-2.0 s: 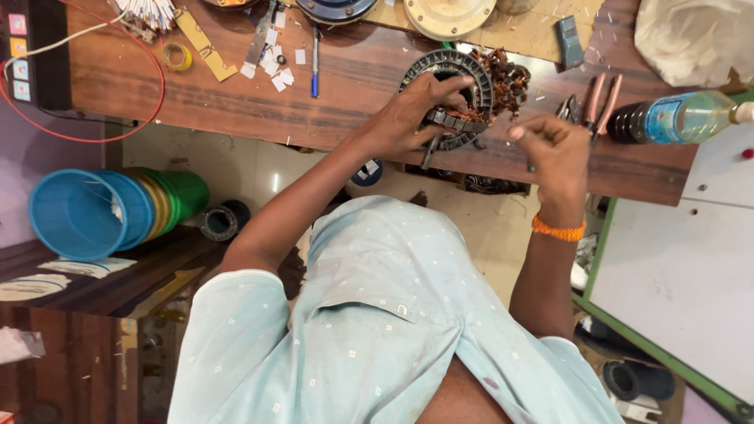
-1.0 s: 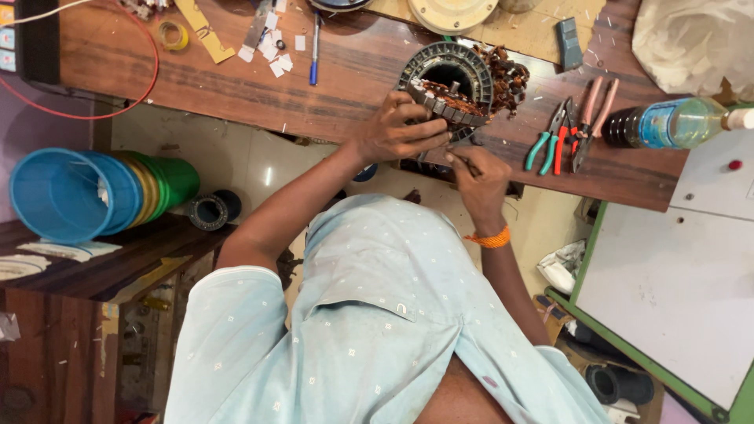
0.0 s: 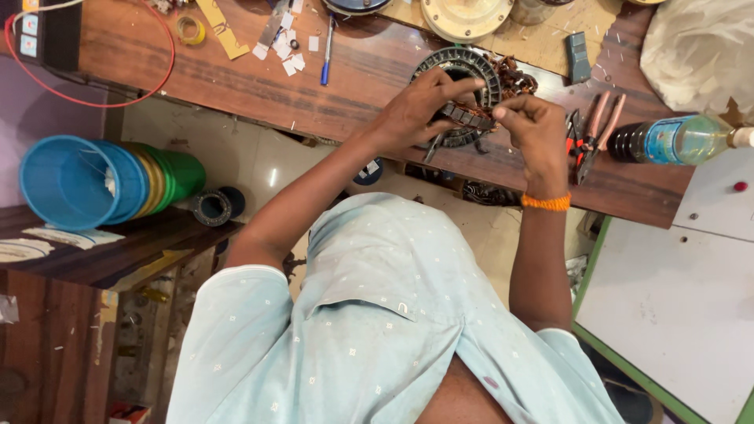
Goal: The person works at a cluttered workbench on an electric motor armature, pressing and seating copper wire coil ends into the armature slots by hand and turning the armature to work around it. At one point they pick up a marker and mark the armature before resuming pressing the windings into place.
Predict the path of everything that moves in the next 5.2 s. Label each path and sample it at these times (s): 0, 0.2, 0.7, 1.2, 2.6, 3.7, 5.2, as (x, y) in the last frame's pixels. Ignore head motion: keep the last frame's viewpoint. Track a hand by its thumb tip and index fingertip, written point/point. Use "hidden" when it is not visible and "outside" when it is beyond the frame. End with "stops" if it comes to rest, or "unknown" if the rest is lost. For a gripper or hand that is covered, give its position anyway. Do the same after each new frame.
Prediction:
left hand: (457, 127)/(482, 79) (455, 132)/(477, 78) (460, 144)/(468, 139) (451, 126)/(444, 126) (454, 140)/(483, 115) (465, 136)/(461, 127) (451, 137)/(443, 141)
right hand: (493, 109)/(495, 106) (470, 139)/(476, 136) (462, 150)/(465, 148) (471, 111)/(478, 107) (454, 152)/(460, 153) (485, 95)/(486, 92) (472, 104)/(477, 102)

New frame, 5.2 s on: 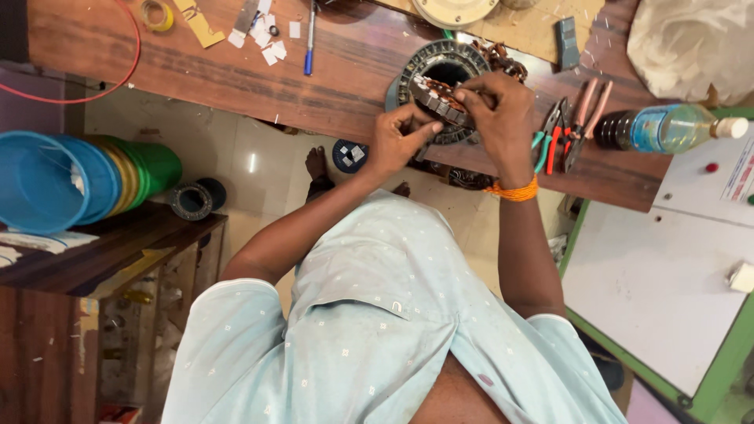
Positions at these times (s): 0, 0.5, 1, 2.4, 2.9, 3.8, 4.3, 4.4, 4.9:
copper-wound motor armature: (444, 102) (459, 112) (449, 107) (453, 106) (449, 97) (453, 89) (457, 103) (454, 101) (450, 104)
left hand: (439, 124)/(430, 128) (452, 128)/(470, 92) (443, 131)/(465, 130) (445, 119)/(473, 69) (447, 139)/(460, 134) (453, 105)/(447, 105) (451, 114)/(480, 74) (447, 115)/(478, 66) (444, 122)/(463, 119)
right hand: (460, 91)/(466, 88) (487, 98)/(487, 95) (451, 132)/(456, 130) (463, 134)/(467, 127) (454, 147)/(456, 146) (472, 65)/(477, 65) (504, 97)/(506, 94) (504, 118)/(504, 115) (442, 139)/(445, 136)

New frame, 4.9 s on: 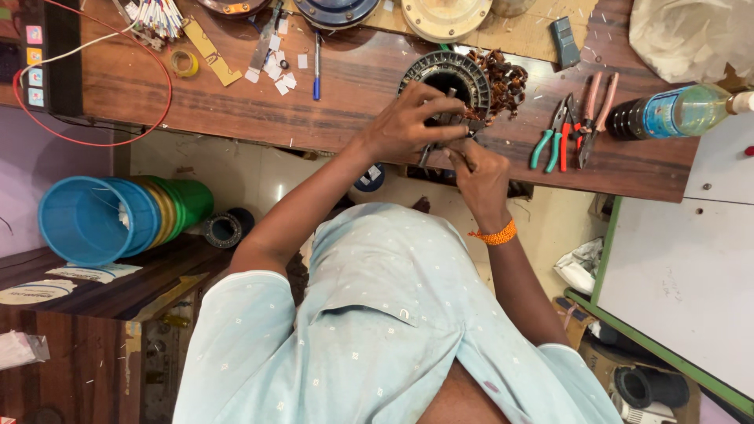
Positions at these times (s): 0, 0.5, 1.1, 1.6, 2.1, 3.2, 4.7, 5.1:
left hand: (450, 134)/(467, 128) (448, 140)/(445, 135) (462, 127)/(459, 128) (455, 129)/(446, 132) (454, 139)/(470, 76) (415, 150)/(444, 126) (445, 139)/(435, 141) (440, 139)/(435, 131)
right hand: (450, 150)/(453, 147) (466, 130)/(469, 127) (463, 98)/(463, 95) (466, 80)/(471, 77) (480, 134)/(483, 130) (439, 133)/(437, 130) (458, 98)/(458, 96) (462, 90)/(466, 89)

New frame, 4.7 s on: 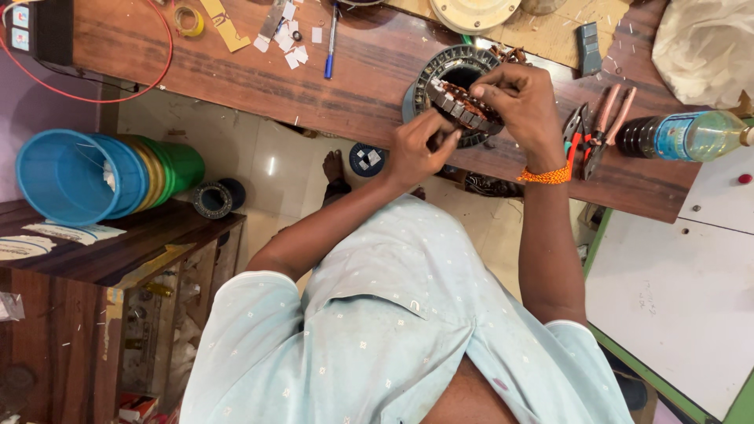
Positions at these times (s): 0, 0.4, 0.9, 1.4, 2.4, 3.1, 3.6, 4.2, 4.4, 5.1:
left hand: (456, 132)/(446, 132) (451, 130)/(448, 122) (454, 133)/(483, 86) (453, 143)/(474, 140) (462, 129)/(478, 104) (459, 159)/(476, 145) (455, 138)/(452, 134) (465, 133)/(468, 108) (464, 134)/(492, 94) (460, 149)/(471, 145)
right hand: (475, 91)/(475, 88) (478, 82)/(483, 82) (482, 143)/(485, 139) (460, 148)/(464, 148) (489, 97)/(491, 95) (464, 156)/(467, 152) (474, 134)/(481, 131) (501, 97)/(503, 96) (507, 125)/(508, 119) (465, 154)/(467, 151)

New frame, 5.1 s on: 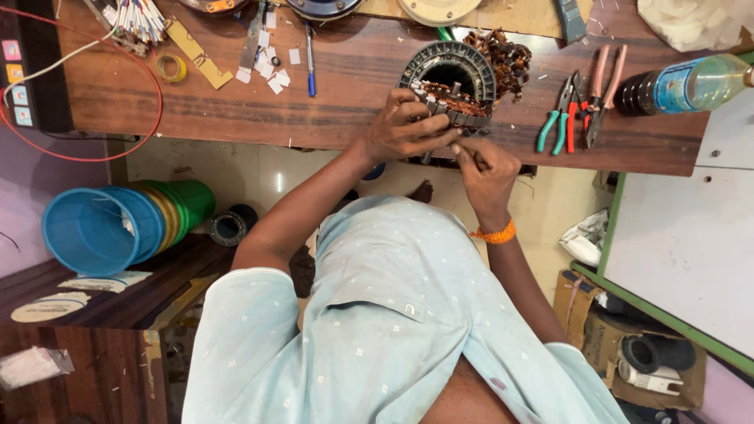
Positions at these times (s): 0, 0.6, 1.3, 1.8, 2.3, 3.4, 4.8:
copper-wound motor armature: (454, 108) (443, 98) (456, 108) (456, 102) (451, 96) (458, 108) (456, 92)
left hand: (453, 141)/(462, 135) (445, 118)/(434, 123) (448, 124)/(468, 79) (445, 132)/(456, 124) (451, 116)/(441, 120) (458, 122)/(473, 93) (452, 119)/(443, 124)
right hand: (458, 145)/(460, 142) (461, 82)/(468, 81) (466, 135)/(473, 129) (458, 152)/(461, 148) (465, 79)/(470, 76) (452, 135)/(453, 132) (471, 80)/(472, 79)

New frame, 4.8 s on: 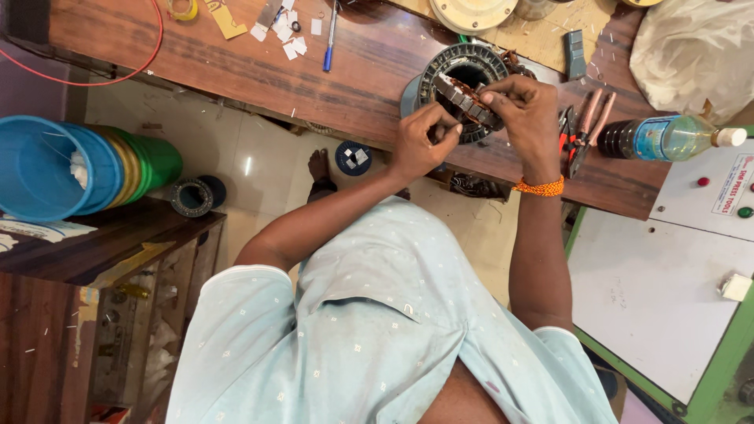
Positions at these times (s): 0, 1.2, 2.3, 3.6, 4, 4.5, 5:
copper-wound motor armature: (465, 101) (466, 121) (463, 106) (469, 118) (467, 117) (462, 109) (453, 97)
left hand: (457, 126)/(447, 129) (461, 140)/(484, 118) (459, 128)/(450, 124) (462, 132)/(480, 92) (459, 133)/(473, 124) (460, 148)/(469, 134) (452, 117)/(441, 120)
right hand: (482, 93)/(482, 92) (469, 147)/(475, 146) (467, 149)/(470, 148) (484, 137)/(487, 138) (467, 141)/(470, 141) (458, 158)/(461, 154) (472, 86)/(481, 82)

